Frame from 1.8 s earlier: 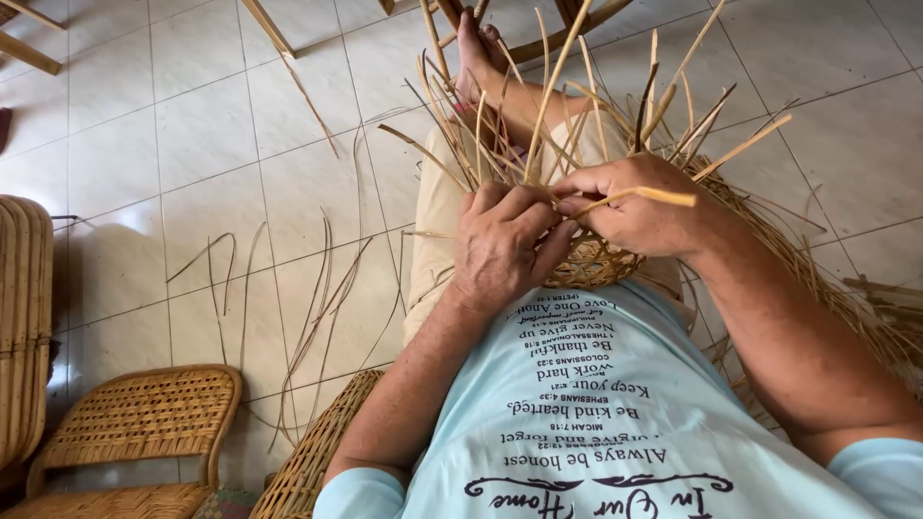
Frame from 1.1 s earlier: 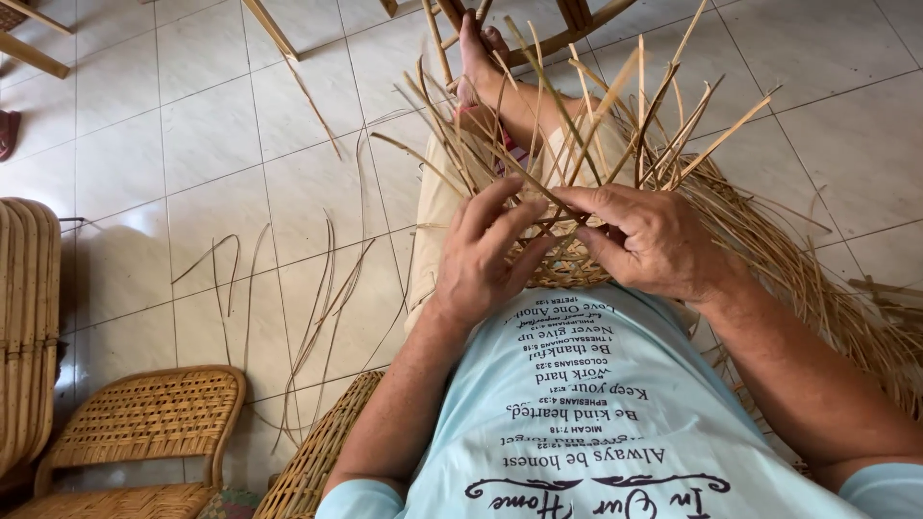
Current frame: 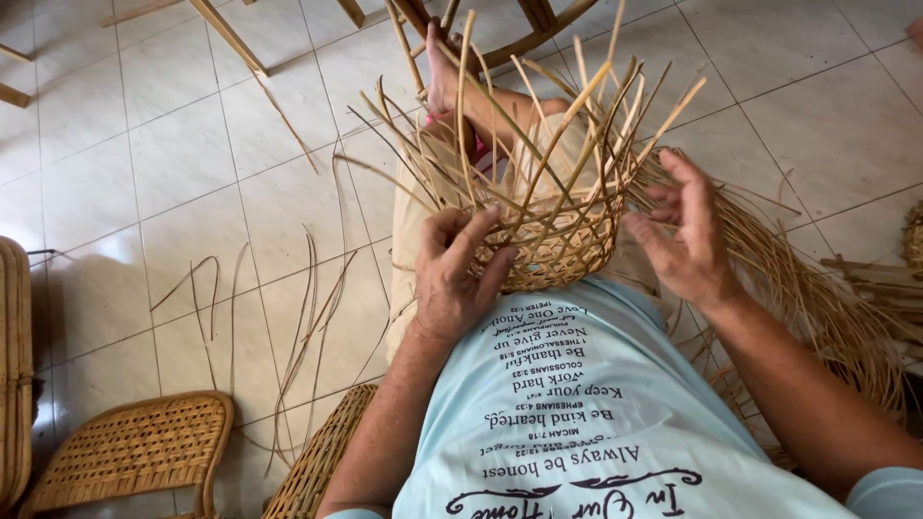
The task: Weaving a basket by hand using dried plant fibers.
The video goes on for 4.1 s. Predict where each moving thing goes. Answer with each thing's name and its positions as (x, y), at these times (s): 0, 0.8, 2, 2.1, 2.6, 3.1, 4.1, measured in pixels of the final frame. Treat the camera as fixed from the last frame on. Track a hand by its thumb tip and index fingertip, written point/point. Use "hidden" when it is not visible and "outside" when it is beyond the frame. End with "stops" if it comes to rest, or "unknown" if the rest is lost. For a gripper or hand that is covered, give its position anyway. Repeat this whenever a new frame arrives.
partly woven fiber basket: (545, 228) (546, 233) (521, 242) (518, 243) (514, 234) (512, 237) (524, 241)
left hand: (510, 248)/(496, 205) (531, 219)/(545, 192) (517, 173)/(509, 97) (551, 170)/(499, 63) (393, 185)/(424, 167) (485, 345)/(452, 272) (507, 243)/(498, 211)
right hand: (627, 217)/(664, 154) (568, 226)/(549, 186) (524, 213)/(517, 210) (529, 211)/(522, 204) (529, 216)/(525, 218) (519, 212)/(519, 210) (535, 190)/(528, 207)

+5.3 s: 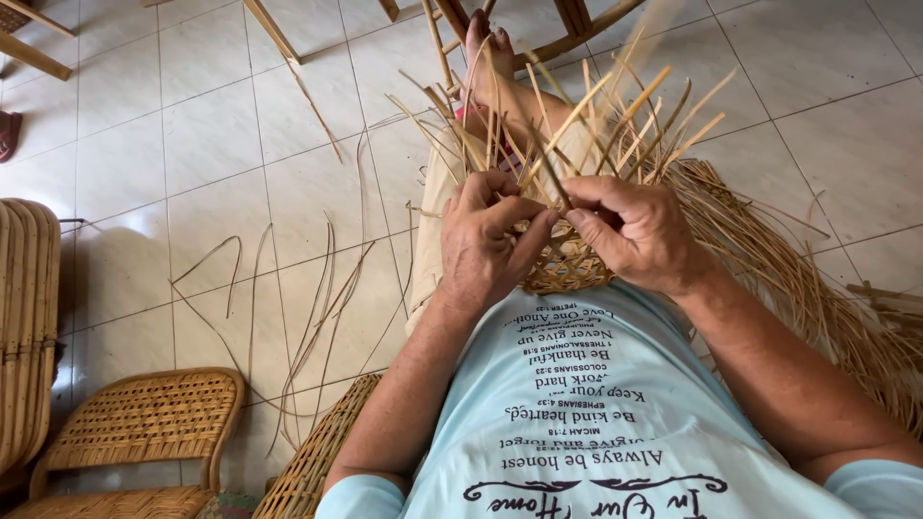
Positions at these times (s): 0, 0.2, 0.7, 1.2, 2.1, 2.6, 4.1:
partly woven fiber basket: (562, 239) (551, 237) (554, 239) (549, 239) (549, 243) (536, 236) (538, 234)
left hand: (556, 211)/(543, 217) (529, 240)/(530, 204) (526, 241)/(523, 215) (522, 239)/(513, 197) (523, 244)/(529, 223) (447, 267)/(453, 272) (482, 155)/(473, 120)
right hand: (579, 211)/(561, 196) (580, 212)/(553, 169) (574, 215)/(539, 173) (567, 234)/(548, 209) (561, 227)/(538, 209) (549, 221)/(546, 217) (545, 223)/(545, 224)

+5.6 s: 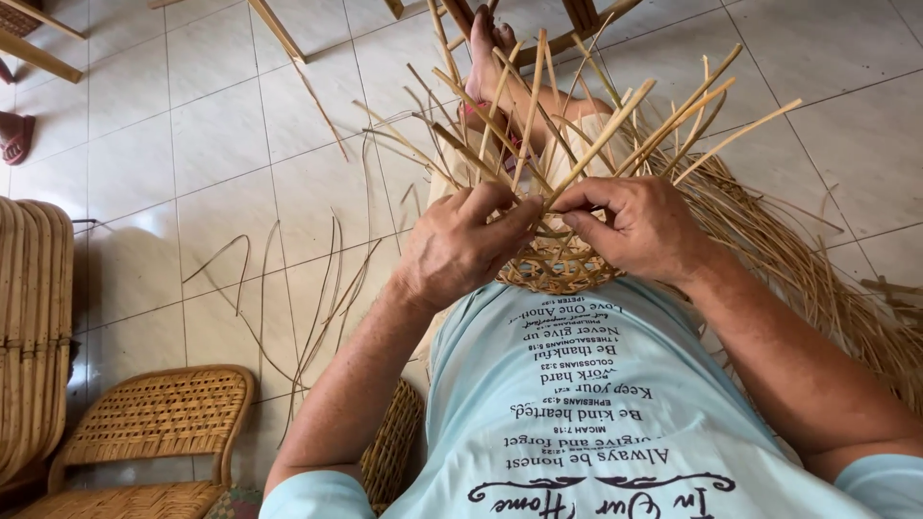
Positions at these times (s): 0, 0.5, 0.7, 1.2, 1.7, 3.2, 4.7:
partly woven fiber basket: (551, 239) (557, 241) (555, 240) (557, 238) (567, 239) (589, 242) (598, 236)
left hand: (534, 228)/(539, 204) (519, 225)/(533, 223) (512, 227)/(535, 220) (529, 221)/(536, 211) (548, 230)/(551, 213) (578, 204)/(572, 216) (591, 249)/(592, 203)
right hand: (572, 215)/(561, 216) (559, 196)/(556, 213) (568, 201)/(558, 209) (561, 234)/(561, 210) (585, 231)/(587, 216) (606, 224)/(585, 208) (633, 219)/(629, 200)

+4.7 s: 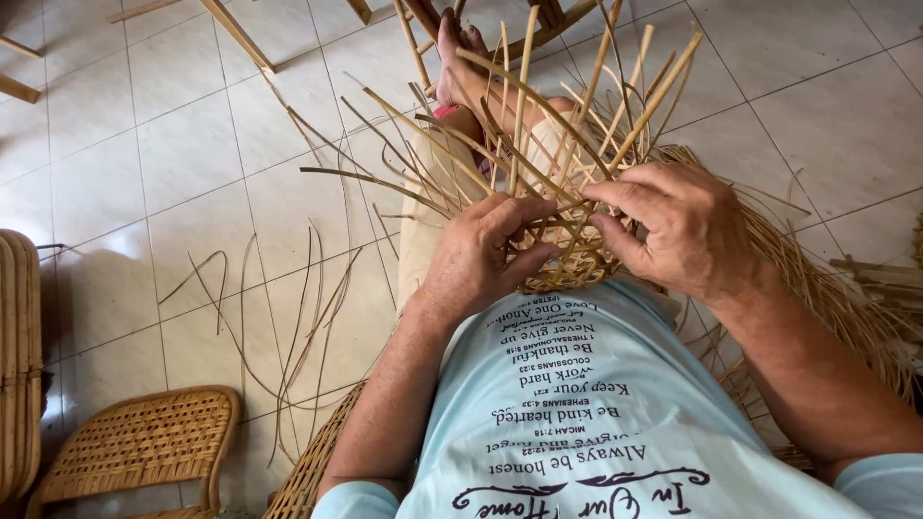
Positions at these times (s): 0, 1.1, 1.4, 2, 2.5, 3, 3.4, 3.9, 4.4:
partly woven fiber basket: (565, 235) (554, 234) (550, 241) (538, 237) (536, 233) (533, 230) (555, 237) (558, 241) (567, 245)
left hand: (559, 249)/(556, 203) (505, 242)/(514, 213) (544, 204)/(560, 192) (552, 157)/(540, 93) (484, 151)/(477, 158) (530, 315)/(522, 287) (548, 257)/(544, 189) (546, 241)/(546, 208) (542, 246)/(546, 223)
right hand: (599, 216)/(593, 198) (582, 210)/(571, 205) (565, 211)/(557, 212) (554, 211)/(542, 207) (552, 211)/(539, 212) (554, 206)/(536, 203) (564, 217)/(552, 199) (570, 215)/(550, 207) (551, 214)/(552, 211)

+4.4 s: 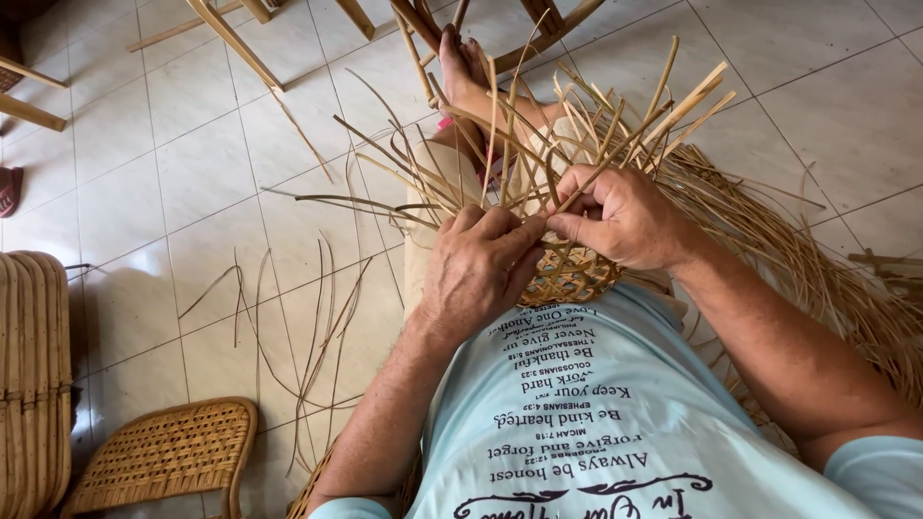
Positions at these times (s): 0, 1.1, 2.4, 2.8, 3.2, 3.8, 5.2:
partly woven fiber basket: (565, 251) (547, 239) (552, 241) (540, 236) (528, 230) (523, 238) (518, 245)
left hand: (541, 252)/(543, 230) (513, 260)/(521, 247) (518, 230)/(524, 220) (509, 224)/(514, 209) (422, 207)/(408, 201) (494, 254)/(486, 226) (407, 262)/(395, 250)
right hand: (549, 221)/(549, 218) (592, 217)/(561, 175) (573, 217)/(560, 211) (562, 212)/(556, 207) (563, 194)/(556, 202) (534, 205)/(534, 214) (520, 220)/(514, 233)

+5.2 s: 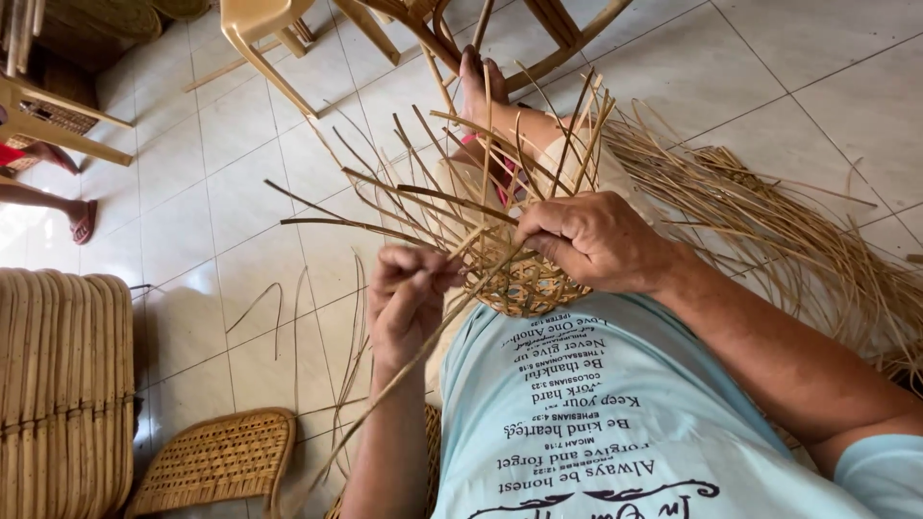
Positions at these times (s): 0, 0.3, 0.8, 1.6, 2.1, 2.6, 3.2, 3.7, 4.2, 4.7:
partly woven fiber basket: (528, 257) (519, 257) (537, 257) (536, 258) (535, 260) (538, 257) (544, 261) (536, 260) (534, 256) (544, 247)
left hand: (423, 276)/(411, 265) (481, 336)/(482, 329) (504, 244)/(510, 206) (495, 234)/(503, 235) (509, 253)/(513, 252) (496, 244)/(513, 236) (530, 247)/(518, 244) (512, 232)/(501, 251) (518, 250)/(510, 235) (529, 275)/(502, 224)
right hand: (529, 232)/(522, 246) (528, 227)/(523, 239) (532, 226)/(530, 227) (528, 215)/(531, 222) (527, 221)/(533, 241) (548, 239)/(534, 221) (537, 230)/(519, 231) (537, 241)/(527, 231) (542, 250)/(526, 152) (594, 238)/(569, 168)

